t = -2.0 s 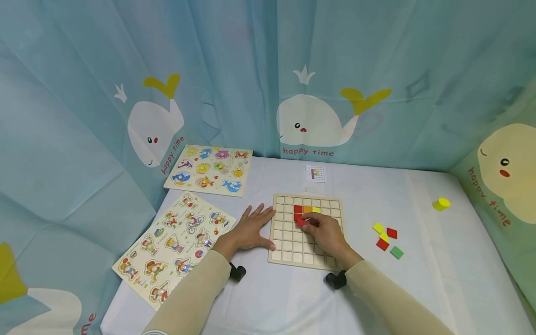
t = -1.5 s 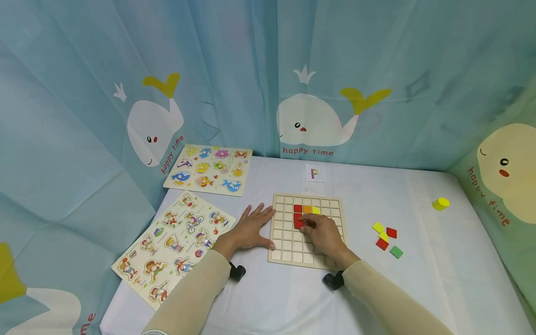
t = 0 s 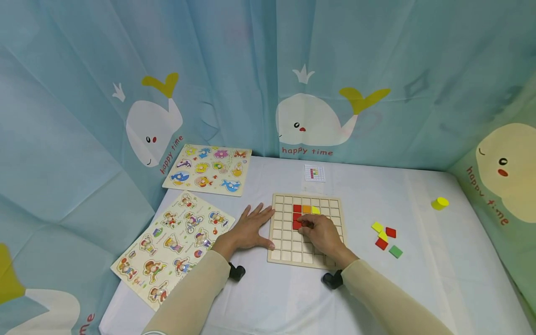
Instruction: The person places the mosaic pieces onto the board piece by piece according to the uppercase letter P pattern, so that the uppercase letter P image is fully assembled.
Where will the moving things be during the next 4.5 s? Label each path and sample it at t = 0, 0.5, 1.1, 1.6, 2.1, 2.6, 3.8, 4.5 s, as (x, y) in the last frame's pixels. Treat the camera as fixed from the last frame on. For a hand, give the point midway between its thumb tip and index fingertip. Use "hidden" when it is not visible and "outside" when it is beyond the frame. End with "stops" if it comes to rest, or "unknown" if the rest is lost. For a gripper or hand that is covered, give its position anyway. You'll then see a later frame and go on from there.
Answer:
right hand: (309, 226) (309, 225) (309, 226) (309, 226) (309, 225) (310, 224) (350, 216) (399, 221)

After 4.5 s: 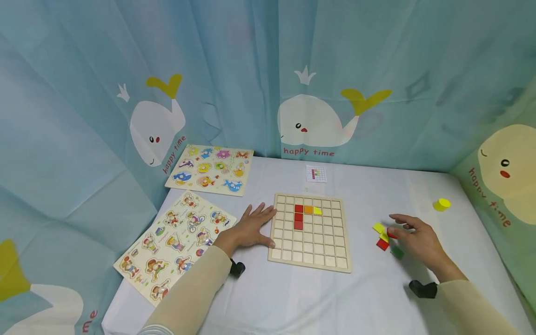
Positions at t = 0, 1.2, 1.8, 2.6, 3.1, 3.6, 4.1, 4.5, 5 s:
red square tile: (391, 234) (393, 225) (393, 225) (398, 218) (391, 213) (373, 206) (345, 207) (327, 211) (311, 219)
right hand: (400, 222) (408, 228) (408, 227) (415, 220) (406, 214) (387, 207) (360, 207) (341, 212) (324, 220)

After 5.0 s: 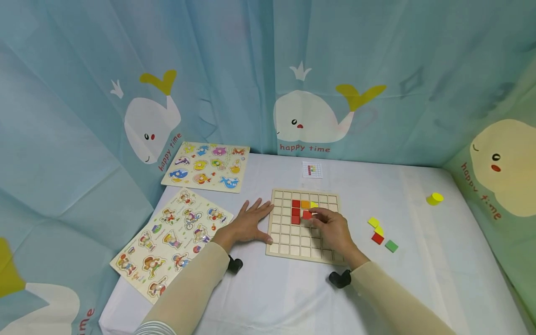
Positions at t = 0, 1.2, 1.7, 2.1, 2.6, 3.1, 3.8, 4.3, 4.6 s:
red square tile: (307, 215) (296, 229) stops
right hand: (320, 216) (309, 229) (308, 231) (308, 224) (309, 222) (311, 220) (362, 216) (387, 235) (391, 242)

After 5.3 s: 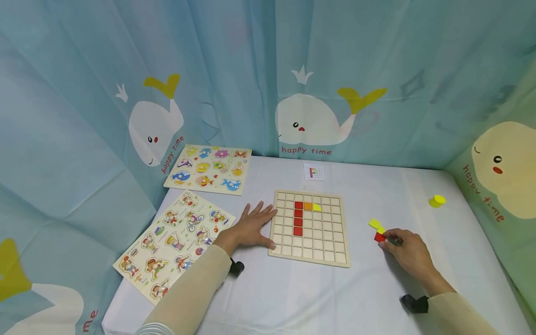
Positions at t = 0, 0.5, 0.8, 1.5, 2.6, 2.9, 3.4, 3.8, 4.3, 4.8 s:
red square tile: (379, 237) (377, 235) (376, 236) (370, 218) (324, 214) (313, 222) (300, 234) stops
right hand: (395, 242) (393, 239) (392, 238) (384, 219) (338, 215) (326, 223) (313, 234) (311, 237) (310, 237) (314, 233)

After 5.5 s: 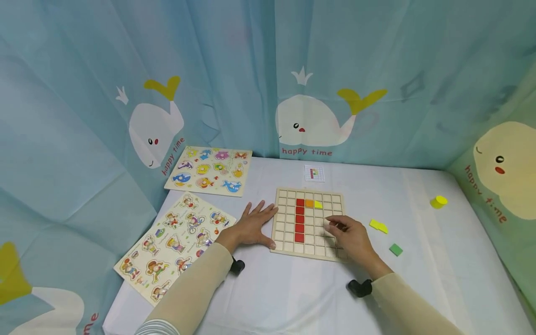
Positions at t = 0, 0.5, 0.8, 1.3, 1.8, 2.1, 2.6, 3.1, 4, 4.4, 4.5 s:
green square tile: (396, 249) (396, 249) (396, 249) (396, 249) (396, 246) (397, 246) (399, 229) (377, 218) (321, 211) (315, 213) (313, 214)
right hand: (337, 223) (382, 223) (400, 233) (412, 243) (410, 246) (410, 248) (412, 231) (391, 218) (335, 211) (329, 213) (327, 214)

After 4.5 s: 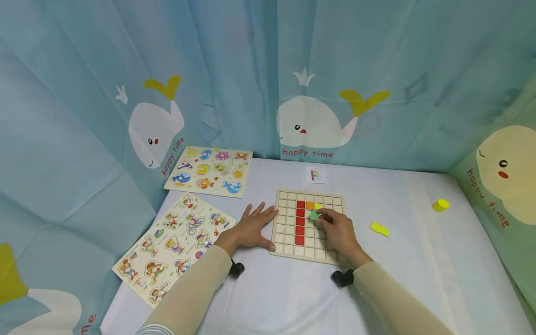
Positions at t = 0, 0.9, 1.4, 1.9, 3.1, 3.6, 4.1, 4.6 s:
right hand: (328, 216) (324, 221) (323, 222) (323, 223) (374, 214) (398, 231) (395, 232) (394, 234)

